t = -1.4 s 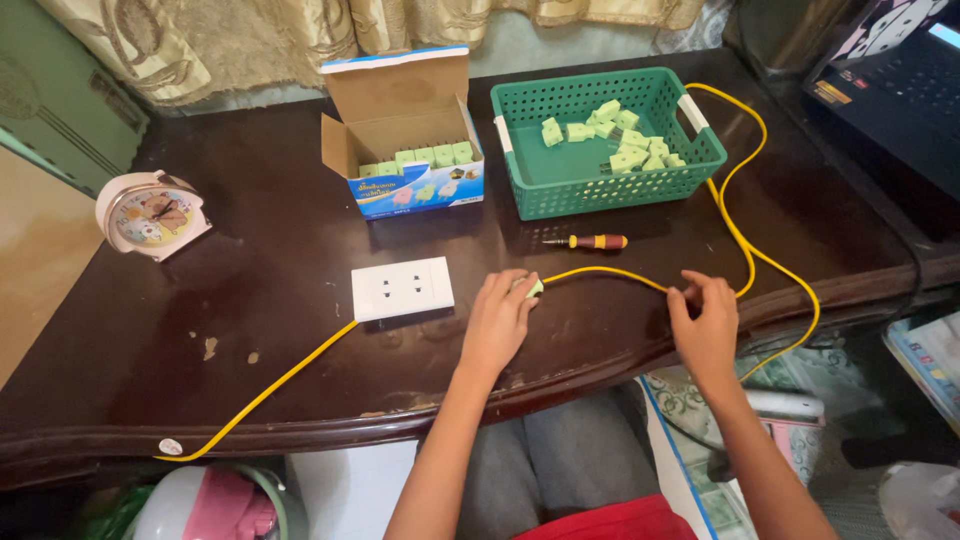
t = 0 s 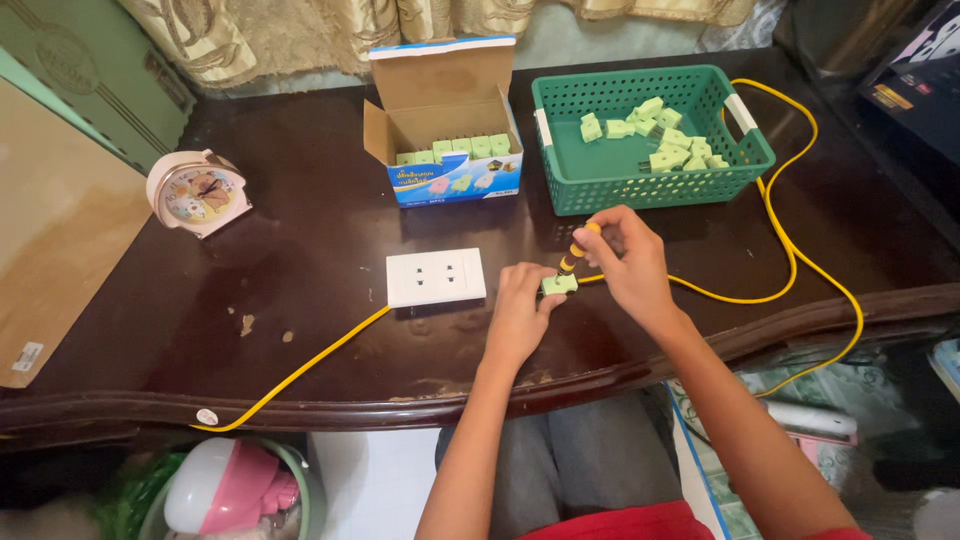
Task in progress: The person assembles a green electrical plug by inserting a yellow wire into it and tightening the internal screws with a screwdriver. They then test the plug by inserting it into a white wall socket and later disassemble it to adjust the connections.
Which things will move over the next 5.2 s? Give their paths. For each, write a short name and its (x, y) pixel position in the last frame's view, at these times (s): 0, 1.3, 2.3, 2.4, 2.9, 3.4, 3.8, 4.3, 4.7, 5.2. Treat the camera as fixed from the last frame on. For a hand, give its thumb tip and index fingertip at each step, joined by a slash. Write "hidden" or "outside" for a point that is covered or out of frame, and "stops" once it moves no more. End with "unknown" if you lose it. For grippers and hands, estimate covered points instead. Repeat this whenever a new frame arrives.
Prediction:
right hand: (578, 233)/(589, 226) (580, 238)/(554, 216) (559, 238)/(577, 217) (560, 241)/(582, 229) (560, 239)/(562, 229) (574, 233)/(554, 210) (551, 249)/(564, 241) (586, 221)/(563, 211) (565, 235)/(552, 225) (559, 234)/(559, 232)

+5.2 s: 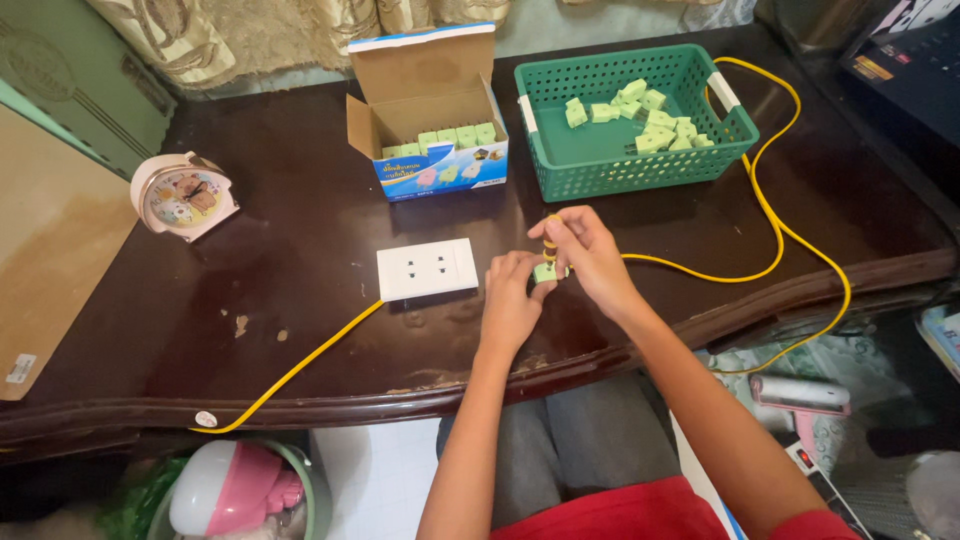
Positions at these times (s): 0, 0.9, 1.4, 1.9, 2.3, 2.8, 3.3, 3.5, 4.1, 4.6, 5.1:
red and yellow screwdriver: (550, 240) (562, 235) (565, 238) (559, 239) (566, 241) (568, 237) (589, 220) (584, 232) (577, 230) (611, 216) (627, 221)
green electrical plug: (547, 272) (550, 271) (549, 271) (548, 271) (550, 270) (549, 269) (554, 274) (559, 294) stops
metal plug prong: hidden hidden hidden hidden hidden hidden (532, 283) (538, 305) hidden hidden (535, 302)
metal plug prong: hidden hidden hidden hidden hidden hidden (530, 276) (534, 296) hidden hidden (533, 293)
left hand: (561, 281)/(553, 257) (562, 277)/(553, 253) (562, 279)/(554, 254) (562, 278)/(554, 254) (563, 278)/(553, 253) (561, 277)/(547, 237) (567, 286)/(535, 229) (571, 309)/(531, 235) (592, 294)/(554, 251) (593, 289)/(545, 244) (577, 305)/(551, 268)
right hand: (546, 215)/(546, 214) (557, 215)/(551, 206) (583, 207)/(571, 195) (572, 215)/(550, 199) (559, 222)/(569, 216) (559, 219)/(574, 209) (601, 202)/(599, 189) (595, 202)/(592, 194) (590, 208)/(591, 202) (627, 196)/(636, 188) (622, 228)/(640, 208)

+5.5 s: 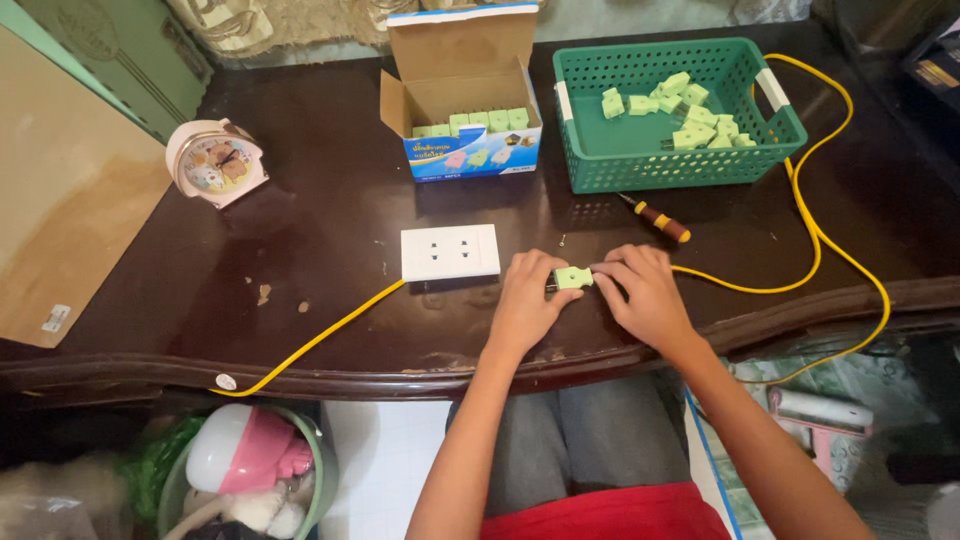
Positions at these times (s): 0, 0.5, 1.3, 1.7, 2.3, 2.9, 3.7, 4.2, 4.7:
red and yellow screwdriver: (657, 219) (657, 219) (657, 219) (657, 219) (657, 219) (657, 219) (657, 219) (657, 219) (637, 223)
yellow cable: (813, 229) (816, 228) (815, 227) (814, 226) (810, 221) (809, 223) (803, 220) (815, 229) (838, 245)
metal plug prong: (550, 288) hidden hidden hidden (554, 270) (556, 269) (561, 271) (541, 256) (531, 249)
left hand: (588, 293)/(572, 265) (583, 257)/(580, 249) (590, 299)/(577, 250) (552, 255)/(558, 250) (528, 254)/(526, 261) (551, 271)/(554, 263) (557, 271)/(553, 273) (535, 265)/(535, 267) (524, 260)/(526, 263)
right hand: (589, 276)/(592, 273) (589, 276)/(594, 273) (595, 266)/(596, 262) (599, 255)/(600, 251) (599, 261)/(599, 259) (603, 256)/(604, 255) (595, 264)/(596, 262) (617, 237)/(624, 239) (622, 229)/(639, 199)

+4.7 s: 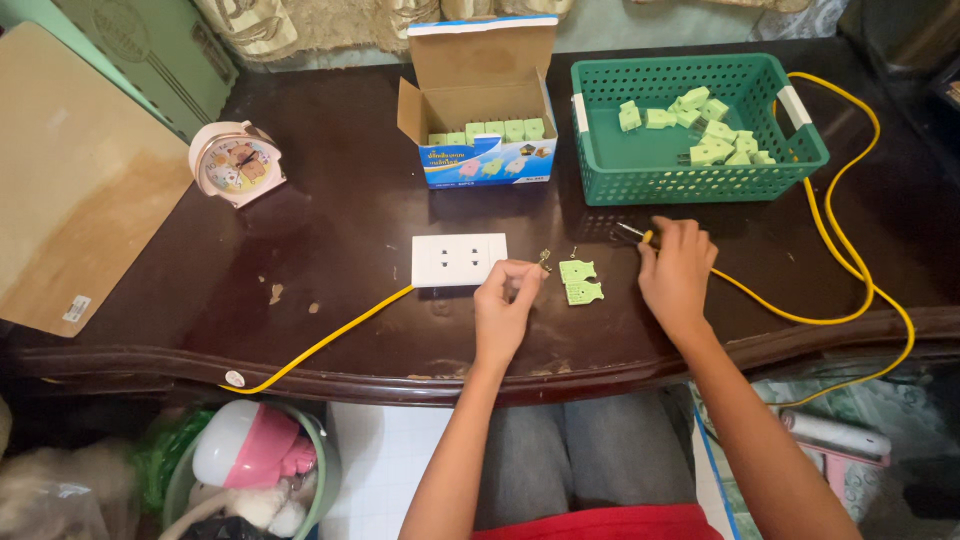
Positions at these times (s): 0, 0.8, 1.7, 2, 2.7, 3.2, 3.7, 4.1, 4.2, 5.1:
red and yellow screwdriver: (651, 239) (595, 288) (591, 277) (594, 285) stops
metal plug prong: (543, 261) (562, 264) (561, 267) stops
left hand: (535, 271)/(537, 275) (561, 272)/(557, 259) (559, 274)/(556, 262) (560, 277)/(555, 265) stops
right hand: (636, 244)/(654, 214) (581, 294)/(599, 278) (588, 283)/(587, 268) (582, 295)/(599, 272) (585, 286)/(588, 271) (588, 293)/(600, 278) (583, 292)/(593, 279) stops

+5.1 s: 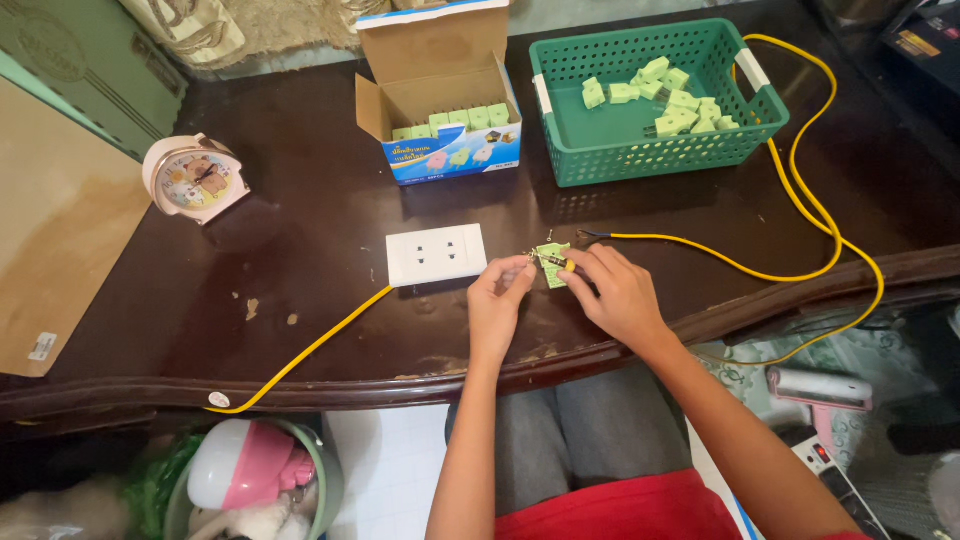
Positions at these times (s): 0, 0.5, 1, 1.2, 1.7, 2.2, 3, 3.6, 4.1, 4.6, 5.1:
red and yellow screwdriver: (570, 266) (572, 270) (574, 273) (573, 270) (570, 266) (574, 274) (570, 266) (574, 273) (575, 274) (592, 259) (590, 258)
metal plug prong: (533, 258) (536, 261) (535, 260) (535, 260) (534, 259) (536, 262) (535, 262) (536, 262) (536, 262) (545, 277) (540, 283)
left hand: (531, 268)/(529, 258) (536, 270)/(534, 260) (537, 269)/(535, 258) (536, 269)/(534, 258) (534, 269)/(531, 258) (538, 270)/(535, 259) (537, 271)/(535, 260) (538, 273)/(536, 262) (535, 269)/(537, 257) (547, 280)/(548, 270) (537, 286)/(550, 286)
right hand: (560, 272)/(562, 257) (559, 279)/(563, 251) (564, 280)/(572, 265) (564, 279)/(570, 264) (561, 273)/(565, 259) (557, 285)/(561, 256) (564, 271)/(560, 257) (560, 279)/(569, 272) (560, 281)/(569, 270) (571, 260)/(588, 254) (570, 262)/(586, 254)

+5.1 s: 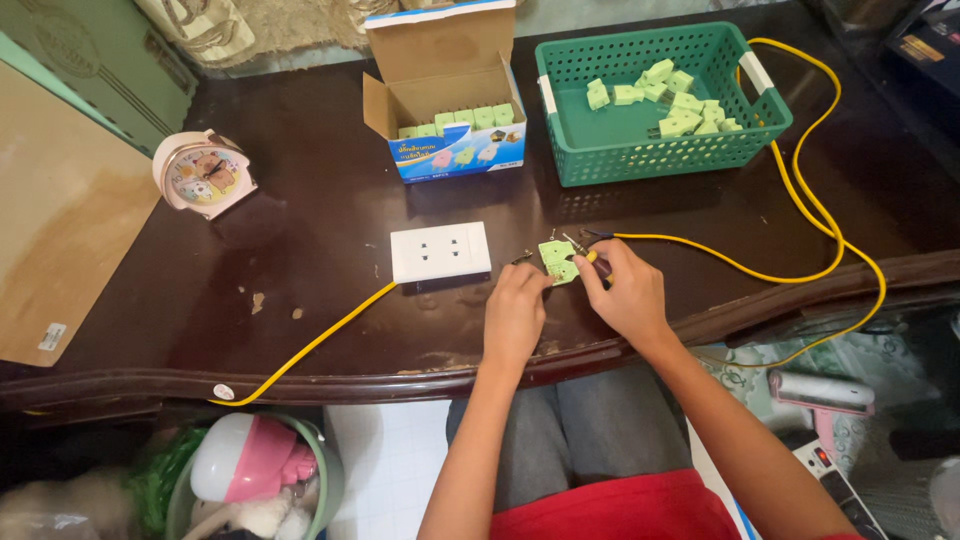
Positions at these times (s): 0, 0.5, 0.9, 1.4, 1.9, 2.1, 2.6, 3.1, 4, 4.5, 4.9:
metal plug prong: (522, 256) (523, 256) (529, 233) (543, 242) (546, 244) (544, 248) (543, 247) (545, 249) stops
left hand: (540, 285)/(553, 285) (517, 260)/(513, 252) (520, 244)/(522, 249) (538, 248)/(533, 233) (545, 251)/(541, 238) (546, 255)/(541, 242) (545, 255)/(540, 242) (546, 258)/(540, 245) stops
right hand: (573, 261)/(589, 254) (572, 261)/(589, 250) (565, 273)/(582, 250) (563, 273)/(574, 258) (572, 259)/(571, 250) (565, 268)/(574, 244) (565, 269)/(576, 255) (571, 261)/(572, 247) (566, 265)/(568, 248) (566, 277)/(574, 247) (566, 272)/(575, 261)

